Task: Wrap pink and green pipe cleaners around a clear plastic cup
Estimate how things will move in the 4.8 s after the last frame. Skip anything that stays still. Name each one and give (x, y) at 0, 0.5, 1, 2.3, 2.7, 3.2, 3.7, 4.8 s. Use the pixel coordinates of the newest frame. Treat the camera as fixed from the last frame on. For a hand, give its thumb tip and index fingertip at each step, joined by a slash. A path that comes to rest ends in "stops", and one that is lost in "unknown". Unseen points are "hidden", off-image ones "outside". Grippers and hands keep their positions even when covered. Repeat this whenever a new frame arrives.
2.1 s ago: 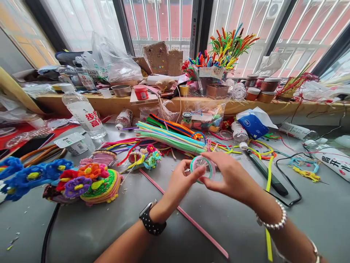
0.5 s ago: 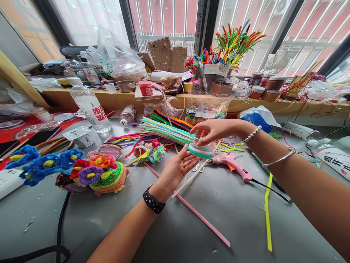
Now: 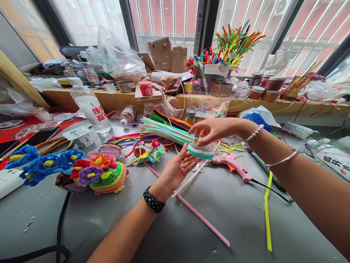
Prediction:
clear plastic cup with green pipe cleaner rim: (201, 149) (200, 147) (196, 146) (189, 143) (188, 140) (189, 141) (198, 145) (200, 150)
light pink pipe cleaner: (203, 150) (202, 148) (199, 147) (191, 136) (188, 126) (190, 126) (202, 137) (220, 152)
pink hot glue gun: (231, 163) (231, 163) (231, 163) (231, 163) (230, 160) (243, 153) (253, 142) (240, 145)
left hand: (189, 146)/(194, 150) (188, 144)/(193, 149) (195, 147)/(188, 135) (179, 137)/(184, 135) (178, 138)/(184, 134) (180, 140)/(185, 138) (188, 143)/(191, 144) (201, 151)/(196, 149)
right hand: (196, 147)/(189, 137) (193, 144)/(191, 137) (192, 136)/(194, 137) (233, 159)/(242, 165) (229, 165)/(232, 162) (244, 161)/(248, 157) (242, 151)/(256, 146) (230, 156)/(247, 147)

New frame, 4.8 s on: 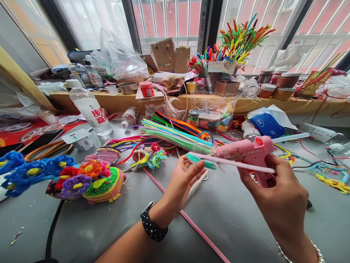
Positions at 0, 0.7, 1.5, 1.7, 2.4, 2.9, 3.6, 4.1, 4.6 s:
clear plastic cup with green pipe cleaner rim: (202, 157) (201, 157) (199, 156) (199, 155) (198, 153) stops
light pink pipe cleaner: (227, 161) (226, 161) (224, 159) (224, 158) (223, 157) (223, 155) (222, 153) stops
pink hot glue gun: (253, 154) (254, 154) (254, 155) (255, 154) (259, 155) (263, 155) (264, 154) (267, 155) (269, 155)
left hand: (204, 160)/(198, 155) (205, 162)/(194, 153) (204, 160)/(194, 152) (204, 160)/(194, 153) (200, 157)/(192, 152) (199, 156)/(191, 151) (198, 155)/(191, 150) (196, 154)/(192, 151) (194, 154)/(192, 154)
right hand: (240, 166)/(260, 155) (241, 166)/(262, 156) (243, 166)/(262, 159) (244, 167)/(262, 160) (246, 166)/(267, 160) (249, 166)/(270, 161) (250, 165)/(271, 161) (252, 165)/(272, 162) (255, 165)/(274, 162)

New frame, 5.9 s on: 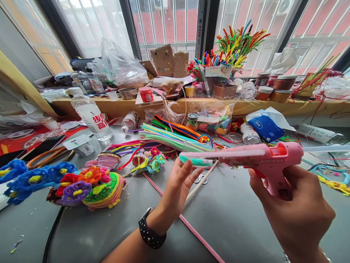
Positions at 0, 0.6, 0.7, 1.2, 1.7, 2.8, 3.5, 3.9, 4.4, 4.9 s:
light pink pipe cleaner: (220, 154) (216, 151) (215, 151) (210, 151) (209, 150) (202, 149) (197, 152) (192, 155) (182, 164) (159, 164)
pink hot glue gun: (270, 160) (271, 158) (271, 158) (271, 158) (271, 159) (272, 158) (274, 159) (277, 160) (283, 162) (288, 163)
left hand: (189, 159)/(194, 156) (188, 157)/(195, 160) (188, 158)/(195, 161) (187, 158)/(193, 164) (185, 157)/(194, 156) (183, 155)/(194, 152) (183, 156)/(193, 156) (182, 158)/(194, 153) (178, 160)/(193, 147) (177, 159)/(196, 147)
right hand: (251, 171)/(276, 167) (253, 170)/(277, 166) (253, 170)/(277, 164) (255, 171)/(276, 167) (254, 168)/(274, 167) (255, 169)/(277, 167) (253, 170)/(280, 169) (257, 171)/(281, 173) (258, 174)/(282, 180) (261, 173)/(284, 188)

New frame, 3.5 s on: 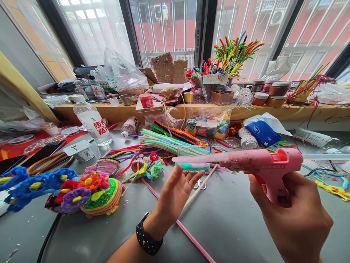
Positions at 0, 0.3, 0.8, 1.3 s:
light pink pipe cleaner: (194, 159) (189, 162) (179, 170) (157, 170)
pink hot glue gun: (268, 165) (271, 166) (277, 168) (281, 169)
left hand: (180, 163)/(190, 162) (179, 164)/(191, 159) (176, 166)/(190, 153) (174, 166)/(192, 154)
right hand: (248, 176)/(274, 175) (252, 177)/(276, 178) (253, 180)/(277, 186) (256, 179)/(279, 194)

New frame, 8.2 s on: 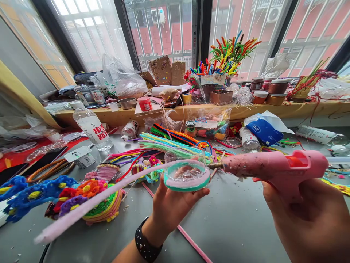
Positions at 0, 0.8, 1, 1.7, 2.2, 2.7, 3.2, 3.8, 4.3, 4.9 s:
clear plastic cup with green pipe cleaner rim: (186, 171) (185, 170) (186, 169) (185, 158) (202, 167) (205, 172) (202, 171) stops
light pink pipe cleaner: (112, 190) (114, 185) (124, 175) (148, 155) (233, 183) (232, 190) (225, 181) (227, 188) (217, 183) (210, 179)
pink hot glue gun: hidden (271, 161) (258, 159) (241, 186) (235, 185) stops
left hand: (163, 172)/(190, 161) (163, 172)/(192, 161) (165, 171)/(193, 161) (175, 160)/(189, 157) (197, 172)/(199, 163) (203, 179)/(199, 163) (195, 171)/(202, 167) (198, 174)/(191, 161) stops

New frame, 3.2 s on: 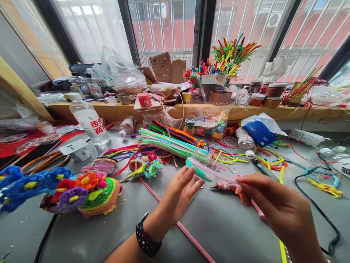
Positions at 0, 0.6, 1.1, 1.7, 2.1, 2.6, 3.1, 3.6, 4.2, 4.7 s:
light pink pipe cleaner: (223, 176) (225, 182) (215, 178) (209, 175) (206, 174) (205, 174) (205, 173) (203, 174) stops
left hand: (194, 167)/(201, 163) (197, 169)/(190, 157) (199, 169)/(188, 155) (200, 170)/(190, 156) (201, 171)/(191, 156) (201, 170)/(193, 158) (200, 169)/(194, 159) (202, 174)/(194, 159) stops
right hand: (243, 185)/(236, 184) (233, 194)/(230, 180) (228, 193)/(222, 184) (228, 196)/(214, 182) (226, 198)/(211, 180) (227, 196)/(210, 180) (225, 195)/(208, 180) stops

